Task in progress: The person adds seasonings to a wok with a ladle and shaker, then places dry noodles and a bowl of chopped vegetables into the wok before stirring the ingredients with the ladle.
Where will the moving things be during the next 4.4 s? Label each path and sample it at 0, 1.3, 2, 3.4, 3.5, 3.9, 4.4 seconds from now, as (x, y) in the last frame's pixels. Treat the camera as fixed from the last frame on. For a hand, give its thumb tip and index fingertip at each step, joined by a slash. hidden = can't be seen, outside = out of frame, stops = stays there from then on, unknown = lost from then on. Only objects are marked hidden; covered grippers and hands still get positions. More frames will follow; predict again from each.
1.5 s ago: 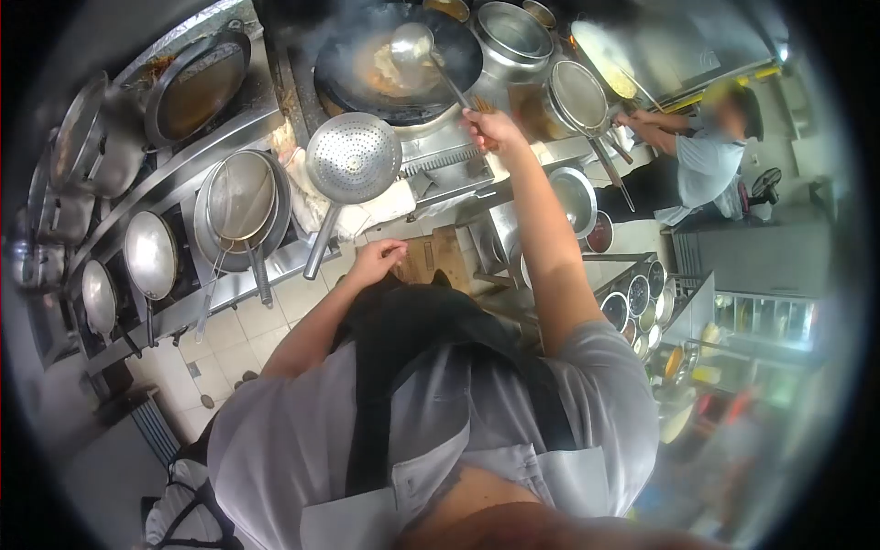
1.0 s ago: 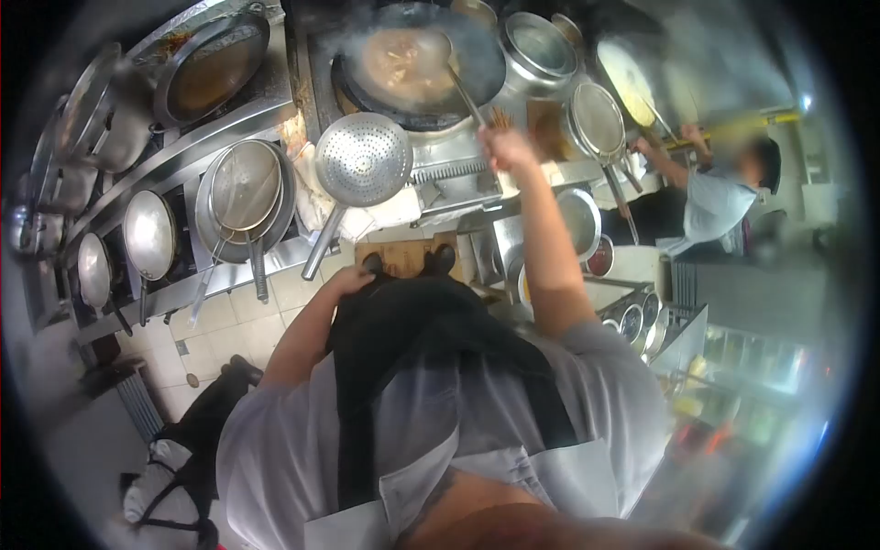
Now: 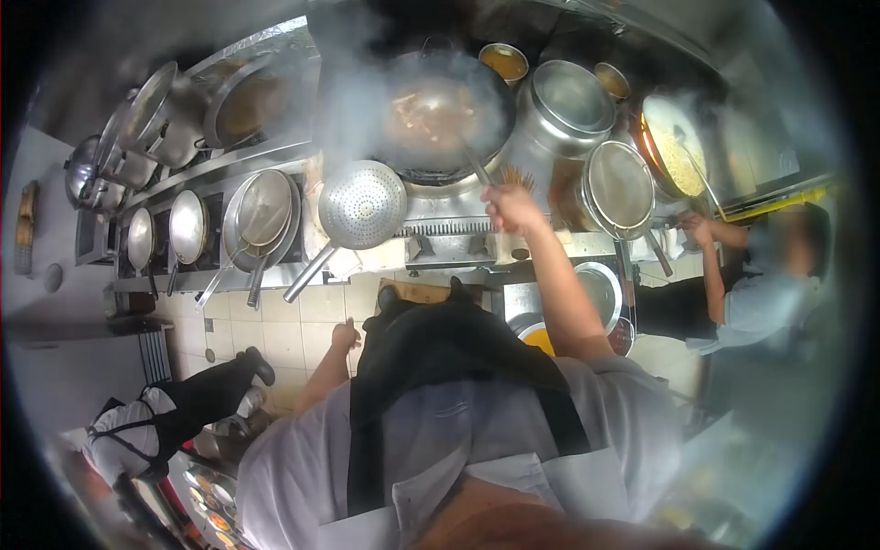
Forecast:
long-handled steel ladle: (465, 150) (457, 122) (442, 140) (578, 165) (583, 164) (577, 185) (570, 226)
left hand: (352, 314)/(355, 334) (428, 275)/(420, 277) (428, 277)/(424, 281) (485, 166)/(464, 163) (520, 200)/(486, 202) (488, 441)/(465, 415) (441, 319)/(434, 317)
right hand: (486, 188)/(487, 204) (501, 205)/(513, 204) (484, 188)/(479, 204) (559, 245)/(547, 249) (563, 245)/(554, 250) (563, 262)/(565, 263) (544, 277)/(558, 270)

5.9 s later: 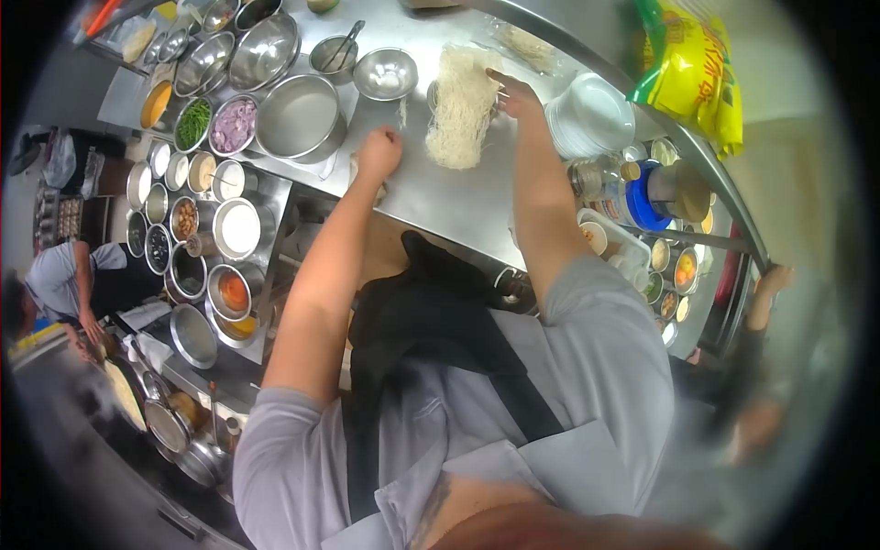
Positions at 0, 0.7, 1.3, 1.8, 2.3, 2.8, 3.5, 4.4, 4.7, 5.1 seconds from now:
block of dry white noodles: (462, 107) (464, 108) (467, 118) (414, 176) (263, 346) (265, 498) (275, 501) stops
left hand: (401, 134)/(394, 135) (396, 126)/(388, 124) (445, 115)/(438, 117) (353, 219)/(349, 207) (303, 428)/(294, 413) (298, 534)/(290, 530) (314, 466)/(333, 467) (393, 223)/(415, 227) (396, 226)/(412, 229) (380, 240)/(393, 242)
right hand: (487, 70)/(493, 76) (493, 78)/(498, 75) (497, 90)/(492, 84) (448, 132)/(434, 120) (235, 340)/(226, 332) (241, 523)/(239, 519) (329, 371)/(333, 365) (406, 261)/(402, 237) (427, 198)/(425, 180) (372, 285)/(363, 266)

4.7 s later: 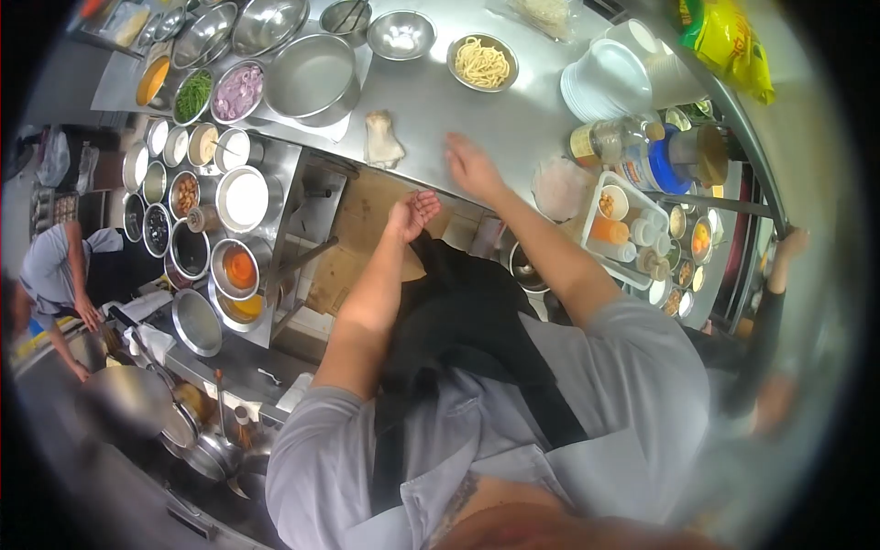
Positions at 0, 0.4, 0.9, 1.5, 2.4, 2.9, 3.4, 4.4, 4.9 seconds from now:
long-handled steel ladle: (221, 411) (221, 411) (221, 411) (221, 411) (218, 419) (250, 497) (264, 491) stops
left hand: (413, 190)/(430, 194) (397, 206)/(410, 208) (265, 451)/(280, 443) (289, 528)/(287, 528) (301, 499)/(299, 498) (295, 511)/(295, 509) (295, 513)/(295, 510) (295, 505)/(296, 503) (297, 505)/(297, 502)
right hand: (450, 156)/(447, 138) (394, 249)/(383, 229) (308, 338)/(318, 331) (272, 474)/(272, 466) (220, 387)/(221, 383) (232, 481)/(232, 475) (245, 483)/(244, 476) (244, 481)/(242, 474) (251, 485)/(249, 479)

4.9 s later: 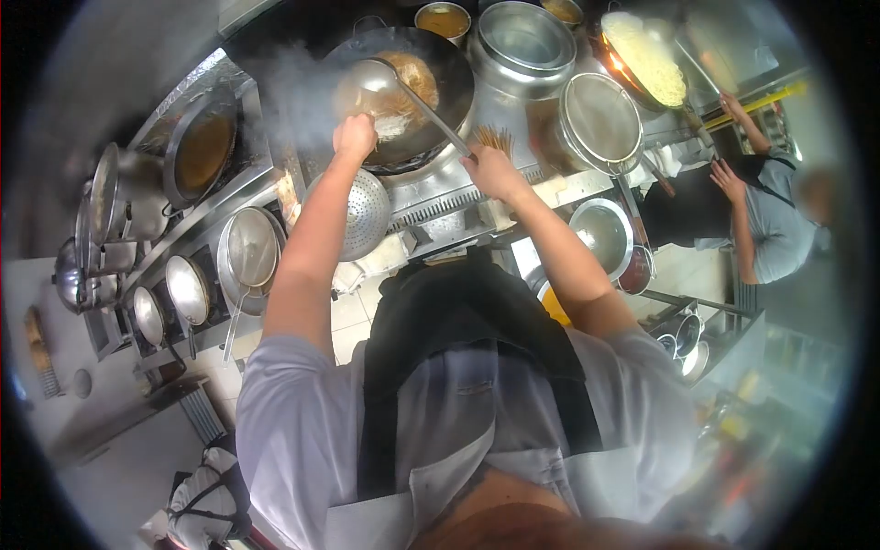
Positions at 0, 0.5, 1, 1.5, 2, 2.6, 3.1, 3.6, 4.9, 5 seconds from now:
long-handled steel ladle: (419, 106) (431, 95) (442, 108) (435, 111) (436, 128) (432, 119) (430, 121) (437, 116) (429, 113) (426, 99)
left hand: (367, 127)/(368, 128) (366, 121)/(367, 122) (373, 118)/(375, 118) (373, 116)/(376, 116) (369, 141)/(364, 145) (396, 245)/(380, 262) (404, 232)/(397, 237) (409, 175)/(409, 166) (442, 249)/(434, 250) (441, 251)/(432, 253)
right hand: (465, 158)/(470, 154) (476, 146)/(479, 147) (483, 167)/(489, 166) (483, 174)/(488, 164) (483, 191)/(488, 183) (480, 181)/(485, 173) (478, 180)/(478, 173) (487, 182)/(490, 178) (470, 166)/(472, 153) (469, 165)/(471, 159)

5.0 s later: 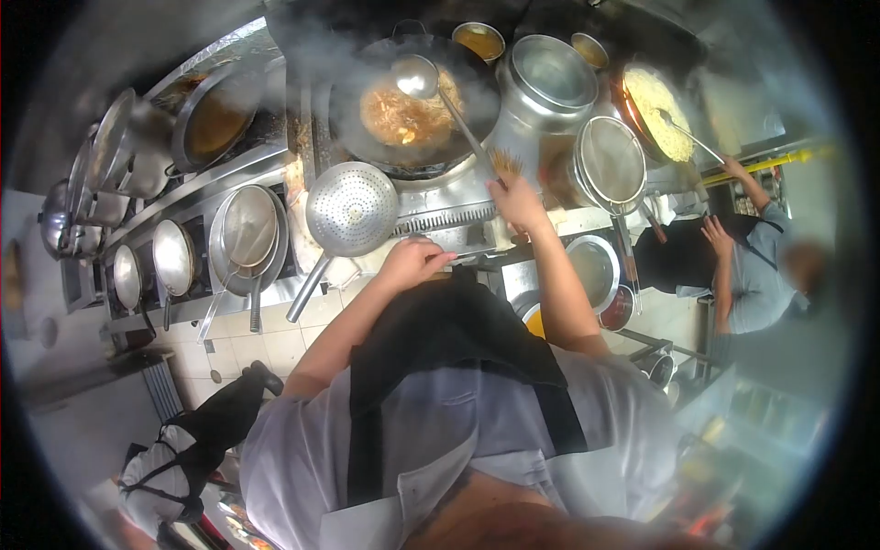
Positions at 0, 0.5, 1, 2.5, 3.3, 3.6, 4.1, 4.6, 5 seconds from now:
long-handled steel ladle: (454, 113) (451, 126) (470, 116) (449, 142) (465, 119) (469, 128) (471, 129) (475, 124) (478, 125)
left hand: (451, 259)/(440, 260) (449, 265)/(437, 266) (450, 274)/(440, 274) (363, 316)/(361, 318) (361, 302)/(367, 308) stops
right hand: (491, 183)/(492, 178) (483, 187)/(486, 181) (490, 177)/(495, 172) (494, 201)/(493, 195) (494, 188)/(495, 185) (515, 189)/(515, 189) (506, 190)/(510, 178) (516, 196)/(518, 185) (510, 202)/(515, 193)

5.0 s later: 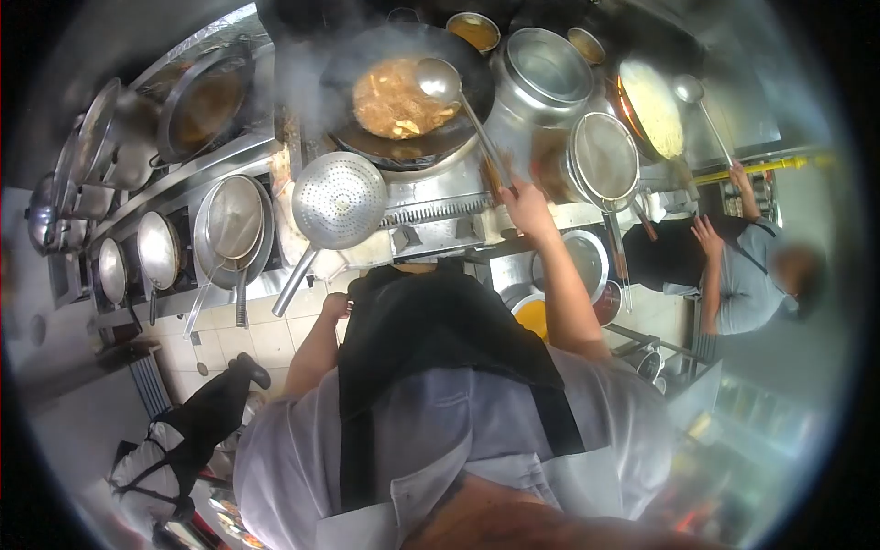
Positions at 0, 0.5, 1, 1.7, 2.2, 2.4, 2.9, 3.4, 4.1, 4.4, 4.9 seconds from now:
long-handled steel ladle: (472, 117) (470, 120) (472, 115) (443, 103) (439, 89) (430, 95) (436, 97) (442, 92) (443, 98) (456, 94) (534, 119)
block of dry white noodles: (401, 100) (401, 98) (404, 97) (404, 106) (401, 98) (403, 102) (400, 103) (404, 103) (406, 103) (410, 101) (426, 98)
left hand: (350, 295)/(352, 298) (348, 296)/(351, 297) (349, 298)/(353, 301) (350, 304)/(347, 302) (351, 302)/(353, 306) (351, 303)/(352, 309) (352, 295)/(355, 303) (353, 297)/(356, 303) (355, 307)/(351, 309) (380, 248)/(374, 254) (436, 170)/(438, 162)
right hand: (503, 197)/(508, 188) (499, 197)/(503, 198) (495, 186)/(502, 180) (471, 170)/(474, 163) (464, 145)/(470, 128) (460, 153)/(464, 141) (467, 154)/(470, 144) (470, 158)/(472, 144) (471, 158)/(473, 150) (485, 168)/(487, 153) (540, 217)/(543, 218)

